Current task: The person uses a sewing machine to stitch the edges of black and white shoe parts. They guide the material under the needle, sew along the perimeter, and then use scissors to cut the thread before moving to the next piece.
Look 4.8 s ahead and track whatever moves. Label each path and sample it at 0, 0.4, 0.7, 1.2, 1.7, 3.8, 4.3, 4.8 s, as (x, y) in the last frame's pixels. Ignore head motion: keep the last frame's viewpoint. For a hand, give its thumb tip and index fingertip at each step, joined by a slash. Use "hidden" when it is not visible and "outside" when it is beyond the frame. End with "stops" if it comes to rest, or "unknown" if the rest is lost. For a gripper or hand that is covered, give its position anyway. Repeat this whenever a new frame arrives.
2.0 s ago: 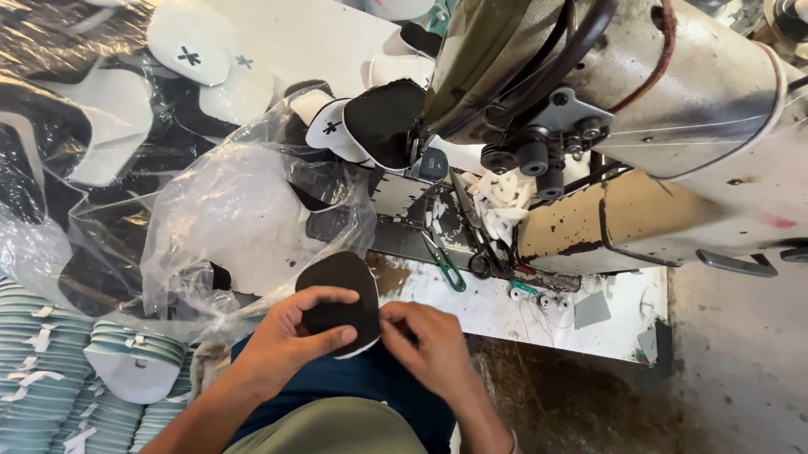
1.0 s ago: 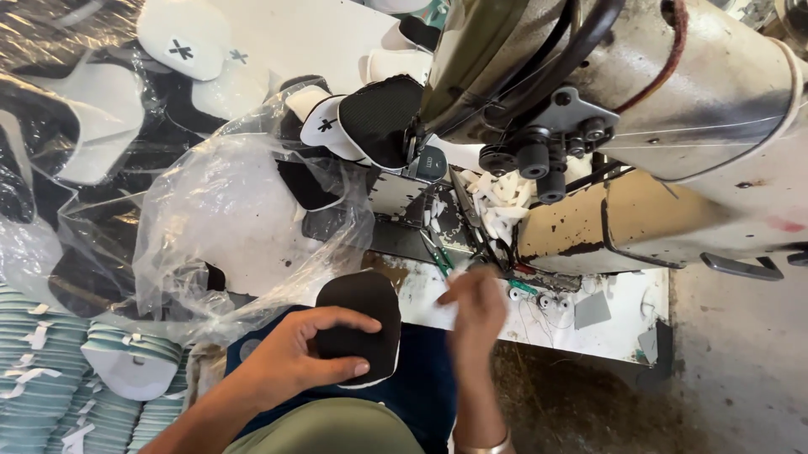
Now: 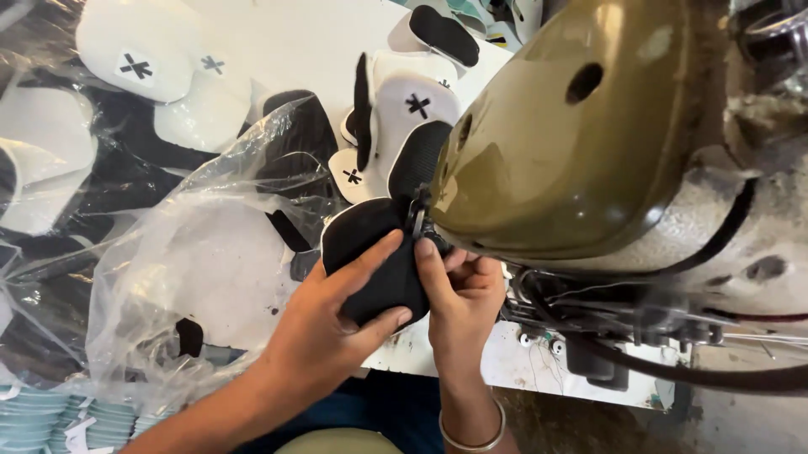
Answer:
black and white shoe tongue piece: (375, 262) (365, 233) (367, 209) (358, 185) (348, 214) (380, 161) stops
black and white shoe tongue piece: hidden hidden hidden hidden hidden (269, 317) (317, 447) (312, 406)
left hand: (404, 321)/(394, 239) (369, 288)/(385, 207) (359, 263)/(390, 183) (372, 240)/(374, 161) (333, 245)/(323, 203) (251, 325)/(243, 295) outside/(298, 432) (314, 410)/(318, 382)
right hand: (427, 250)/(449, 267) (403, 268)/(432, 278) (397, 257)/(425, 269) (418, 240)/(437, 267) (415, 249)/(442, 273) unknown

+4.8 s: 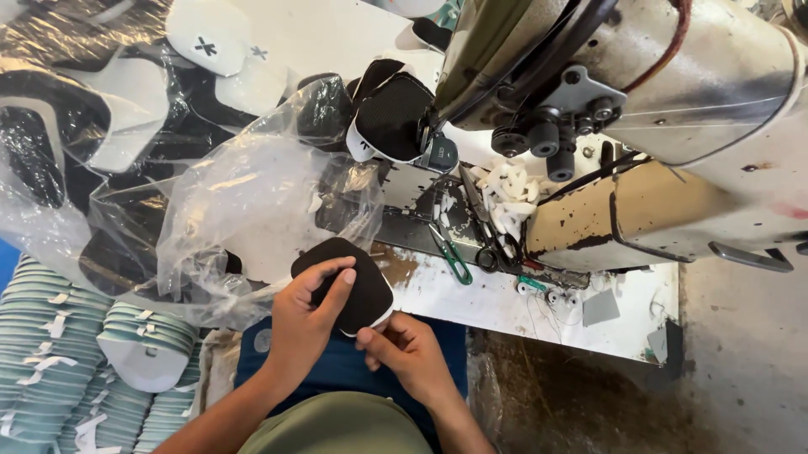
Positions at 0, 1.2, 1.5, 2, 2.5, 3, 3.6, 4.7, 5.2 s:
black and white shoe tongue piece: (343, 286) (336, 276) (342, 286) (364, 300) (390, 259) (388, 206) (385, 179) (371, 170) (380, 195)
left hand: (348, 277)/(350, 263) (338, 297)/(348, 264) (352, 311)/(358, 273) (368, 336)/(386, 288) (408, 270)/(419, 220) (407, 201)/(411, 142) (388, 174)/(408, 126) (368, 146)/(355, 117) (396, 206)/(391, 176)
right hand: (369, 333)/(367, 337) (444, 258)/(461, 241) (391, 314)/(394, 302) (443, 270)/(445, 254) (433, 232)/(427, 224) (426, 184)/(443, 178) (413, 181)/(434, 185) (424, 164)/(450, 184) (430, 168)/(451, 186)

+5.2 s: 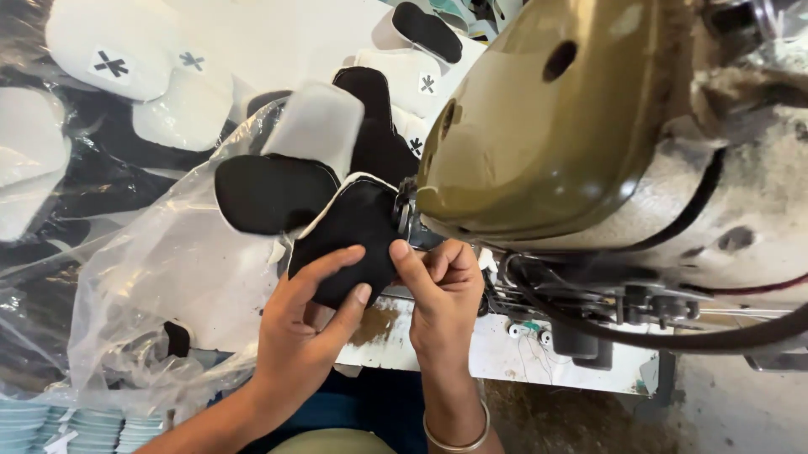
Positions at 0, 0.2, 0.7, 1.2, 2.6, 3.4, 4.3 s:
black and white shoe tongue piece: (347, 242) (353, 225) (360, 173) (382, 190) stops
clear plastic bag of shoe parts: (101, 214) (101, 214) (101, 214) (101, 214) (77, 216) (49, 229) (69, 256)
left hand: (362, 296)/(354, 257) (372, 280)/(364, 234) (377, 227)/(381, 175) (339, 295)/(337, 254) outside outside (113, 302)/(55, 239)
right hand: (406, 250)/(434, 272) (407, 248)/(434, 270) (710, 318)/(764, 355) (500, 259)/(524, 254) (206, 397)/(217, 353) (198, 324)/(185, 247) (142, 250)/(145, 210)

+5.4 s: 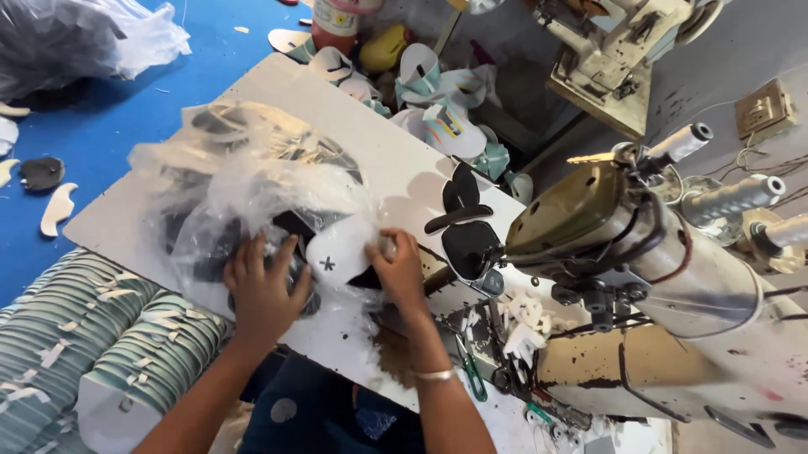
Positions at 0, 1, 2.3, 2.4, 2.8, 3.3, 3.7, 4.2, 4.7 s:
black and white shoe tongue piece: (343, 250) (404, 369) (435, 346) (439, 333) (451, 286) (455, 259) (459, 241) (439, 248) (441, 253)
clear plastic bag of shoe parts: (246, 208) (270, 203) stops
left hand: (308, 272)/(294, 240) (373, 381)/(401, 360) (449, 380)/(465, 341) (458, 368)/(471, 326) (471, 322)/(473, 272) (459, 285)/(471, 251) (466, 263)/(477, 235) (460, 285)/(455, 255) (442, 274)/(440, 246)
right hand: (373, 249)/(387, 235) (431, 394)/(434, 368) (470, 348)/(465, 337) (474, 330)/(470, 322) (485, 290)/(502, 312) (470, 294)/(489, 308) (477, 279)/(494, 298) (482, 282)/(499, 297) (487, 279)/(503, 300)

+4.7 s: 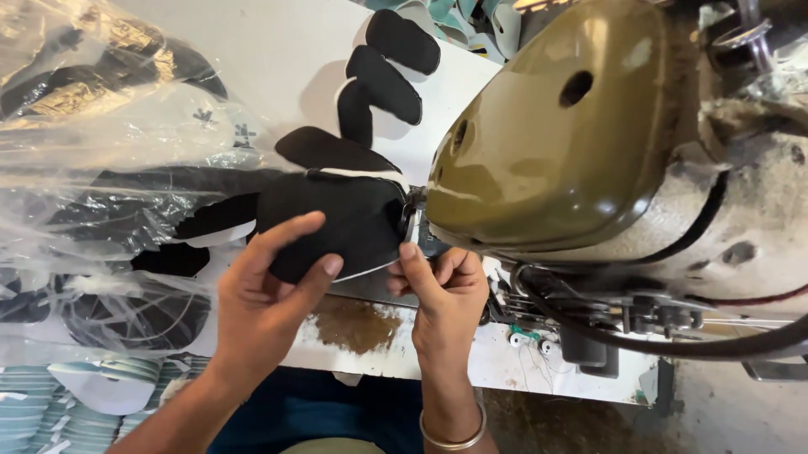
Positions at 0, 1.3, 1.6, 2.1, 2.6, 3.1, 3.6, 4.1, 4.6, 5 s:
black and white shoe tongue piece: (331, 227) (371, 175) (376, 182) stops
black and white shoe tongue piece: (217, 221) (217, 221) (217, 221) (236, 250) (342, 396) (321, 362) (350, 381) (358, 286) (348, 250) (351, 221)
left hand: (330, 269)/(318, 224) (377, 232)/(390, 206) (282, 265)/(277, 230) (210, 324)/(207, 296) (303, 419)/(322, 401) (313, 417)/(321, 378) outside/(378, 408) (397, 348)/(375, 268) (365, 313)/(376, 233) (352, 279)/(378, 198)
right hand: (412, 250)/(440, 275) (668, 330)/(706, 352) (694, 401)/(742, 390) (334, 389)/(329, 346) (366, 399)/(350, 373) (368, 429)/(374, 393) (398, 386)/(398, 357) (406, 256)/(434, 282) (390, 283)/(414, 286) (387, 273)/(412, 278)

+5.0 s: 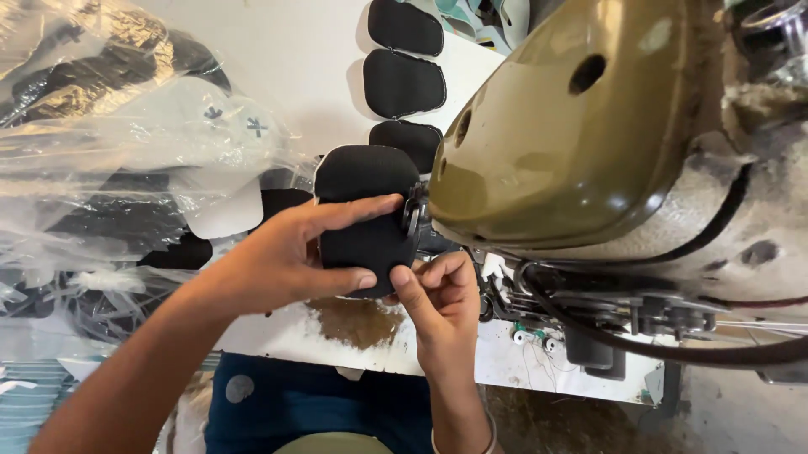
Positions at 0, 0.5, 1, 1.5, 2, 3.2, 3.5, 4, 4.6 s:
black and white shoe tongue piece: (366, 221) (370, 186) (339, 218) (351, 253) (368, 216) (381, 191) stops
black and white shoe tongue piece: (223, 204) (223, 204) (223, 204) (223, 204) (223, 204) (240, 229) (354, 344) (326, 378) (335, 371)
left hand: (369, 282)/(395, 198) (384, 250)/(402, 165) (330, 245)/(319, 198) (370, 317)/(367, 290) (395, 282)/(391, 243) (189, 285)/(180, 273) (288, 409)/(305, 383) (301, 433)/(320, 382) (327, 440)/(339, 380)
right hand: (403, 274)/(429, 279) (420, 248)/(445, 276) (414, 257)/(447, 285) (408, 269)/(443, 288) (420, 260)/(445, 283) (368, 374)/(372, 352) (374, 387)/(356, 351) (364, 440)/(360, 402) (361, 443)/(359, 434)

